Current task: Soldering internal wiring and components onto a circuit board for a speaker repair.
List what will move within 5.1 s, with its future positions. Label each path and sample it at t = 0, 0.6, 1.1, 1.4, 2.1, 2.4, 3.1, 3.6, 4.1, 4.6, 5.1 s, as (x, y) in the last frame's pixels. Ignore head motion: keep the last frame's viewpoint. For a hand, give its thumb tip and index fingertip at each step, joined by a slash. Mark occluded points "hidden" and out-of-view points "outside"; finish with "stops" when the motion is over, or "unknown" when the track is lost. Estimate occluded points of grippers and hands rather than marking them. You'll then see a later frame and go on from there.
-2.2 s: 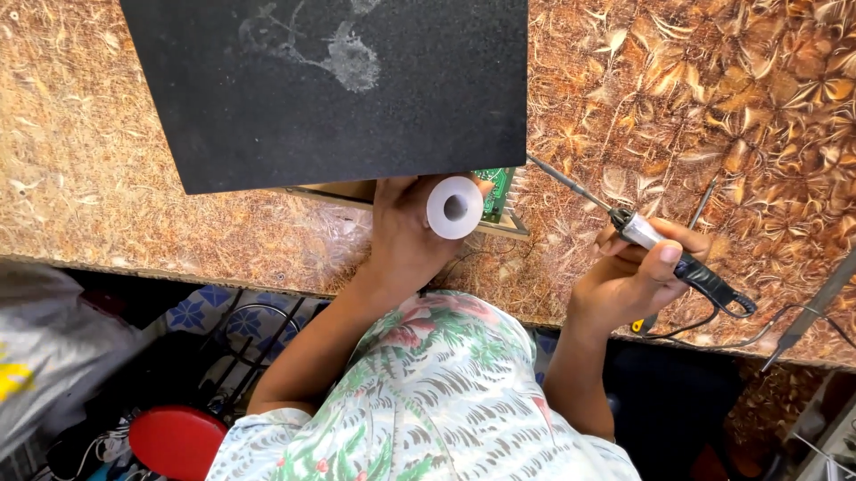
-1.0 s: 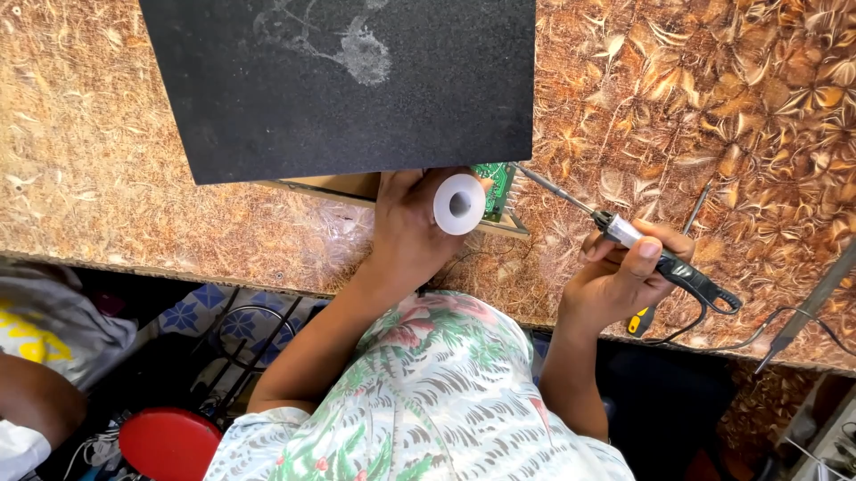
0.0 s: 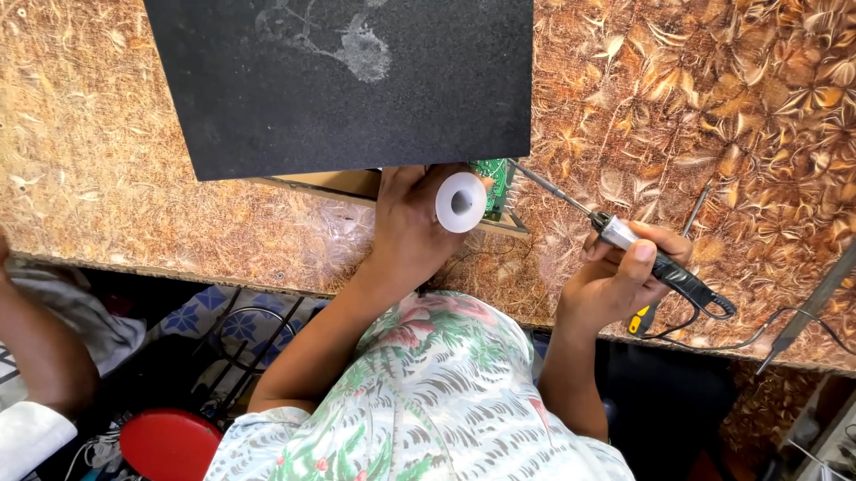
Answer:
black-handled soldering iron: (625, 238) (621, 238) (636, 243) (648, 253) (641, 252) (641, 249) (624, 235) (650, 213) (647, 189) stops
white solder wire spool: (460, 202) (460, 202) (432, 192) (421, 197) (440, 206) (434, 197) (455, 192) (456, 184) stops
left hand: (480, 192)/(471, 181) (488, 185)/(474, 184) (477, 189)/(461, 190) (467, 194)/(466, 188) (485, 207)/(494, 203) (476, 191)/(488, 184) (481, 178)/(472, 180) (482, 176)/(473, 172) (476, 176)/(465, 176) stops
right hand: (651, 246)/(641, 229) (648, 244)/(642, 228) (666, 251)/(651, 235) (678, 262)/(665, 244) (671, 263)/(656, 244) (673, 263)/(660, 244) (652, 246)/(642, 227) (692, 223)/(665, 204) (694, 185)/(666, 178) (688, 185)/(662, 176) (684, 185)/(659, 179)

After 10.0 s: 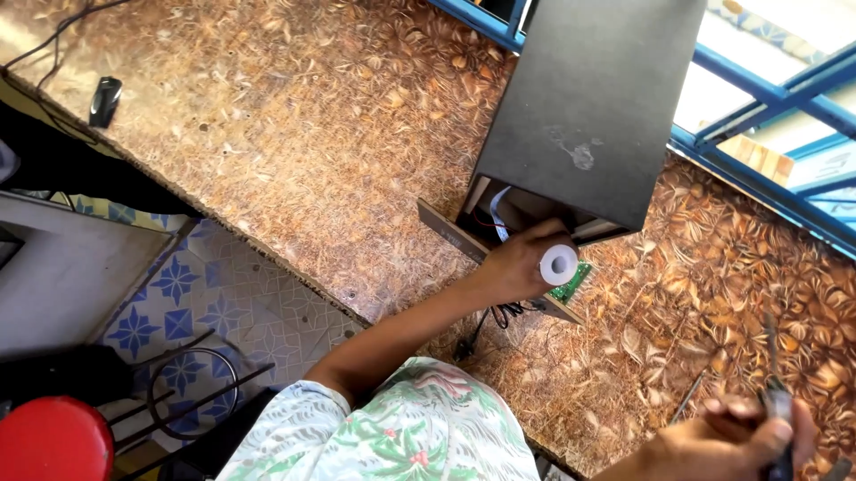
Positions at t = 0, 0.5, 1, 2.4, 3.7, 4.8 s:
black-handled soldering iron: (777, 409) (695, 391) (651, 333) (619, 317) (618, 324) (614, 327)
white solder wire spool: (559, 265) (561, 262) (557, 263) (551, 261) (536, 259) (386, 247)
left hand: (561, 275)/(571, 255) (567, 272)/(573, 253) (565, 273)/(570, 257) (563, 274)/(566, 265) (563, 281)/(565, 268) (404, 229)/(390, 209)
right hand: (778, 423)/(789, 406) (688, 373)/(689, 371) (605, 318)/(624, 316) (567, 302)/(595, 300) (573, 313)/(587, 312) (571, 315)/(584, 314)

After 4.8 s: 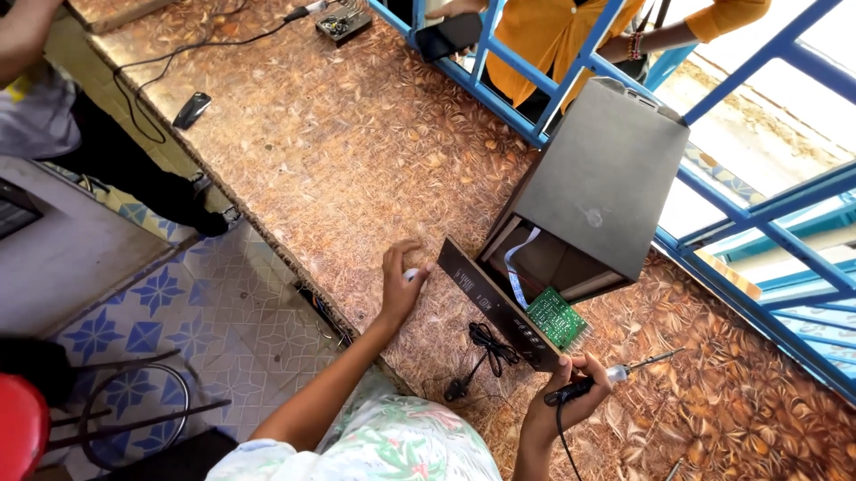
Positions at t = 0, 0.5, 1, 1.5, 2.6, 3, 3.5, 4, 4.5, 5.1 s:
black-handled soldering iron: (611, 375) (612, 376) (613, 375) (611, 376) hidden outside hidden hidden hidden hidden
black smartphone: (448, 36) (448, 36) (448, 36) (428, 108) (603, 342) (771, 447) (721, 435) (586, 371) (544, 375) (559, 382)
left hand: (433, 263)/(421, 246) (402, 160)/(410, 164) (397, 125)/(403, 130) (377, 147)/(378, 143) (491, 288)/(504, 291) (503, 311)/(518, 318) (519, 329)/(543, 329) (538, 308)/(544, 313) (543, 320)/(558, 319) (551, 337)/(576, 325)
right hand: (573, 360)/(584, 361) (574, 360)/(585, 360) (574, 359)/(585, 361) (573, 361)/(583, 361) outside outside outside outside/(657, 465) (520, 426)/(510, 384) (523, 418)/(522, 393)

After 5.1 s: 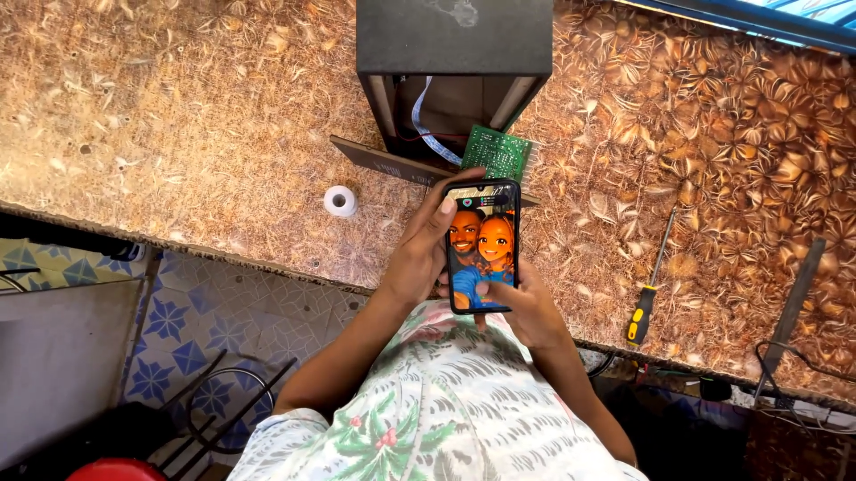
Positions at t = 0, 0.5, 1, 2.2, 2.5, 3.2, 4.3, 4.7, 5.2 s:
black smartphone: (483, 246) (483, 241) (490, 233) (482, 227) (478, 229) (456, 239) (461, 234) stops
left hand: (450, 202)/(478, 167) (473, 227)/(481, 177) (480, 249)/(491, 187) (471, 235)/(474, 175) (449, 210)/(473, 179) (389, 211)/(487, 175) (395, 190)/(507, 197) (415, 196)/(486, 183) (422, 201)/(489, 184)
right hand: (481, 283)/(471, 258) (481, 281)/(471, 246) (502, 259)/(483, 234) (475, 284)/(484, 239) (487, 281)/(484, 236) (501, 271)/(464, 247) (486, 277)/(463, 239) (484, 282)/(465, 242) (484, 286)/(466, 247)

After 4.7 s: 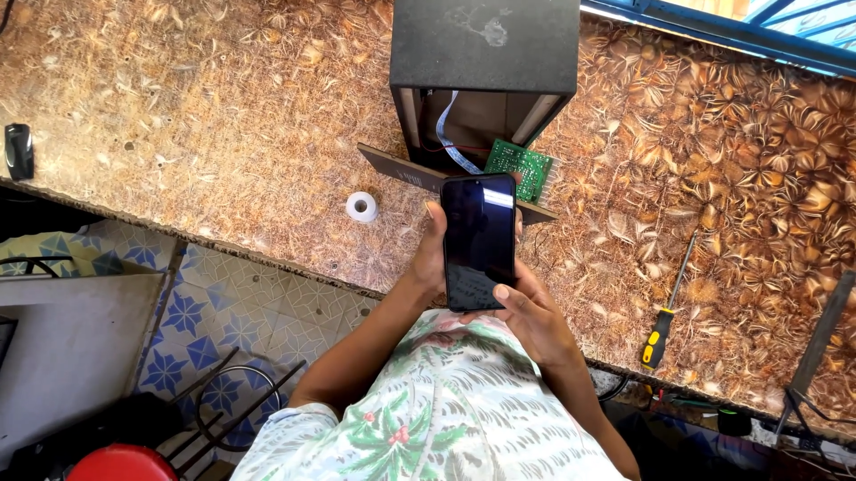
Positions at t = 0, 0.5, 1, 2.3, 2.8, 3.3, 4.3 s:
left hand: (433, 205)/(503, 196) (439, 210)/(506, 197) (440, 200)/(524, 206) (428, 190)/(531, 213) (432, 187)/(532, 211) (441, 194)/(534, 211) (451, 196)/(527, 202)
right hand: (496, 292)/(479, 252) (496, 296)/(480, 257) (484, 294)/(481, 255) (480, 297)/(478, 265) (481, 284)/(480, 269) (500, 271)/(487, 261) (502, 271)/(485, 248)

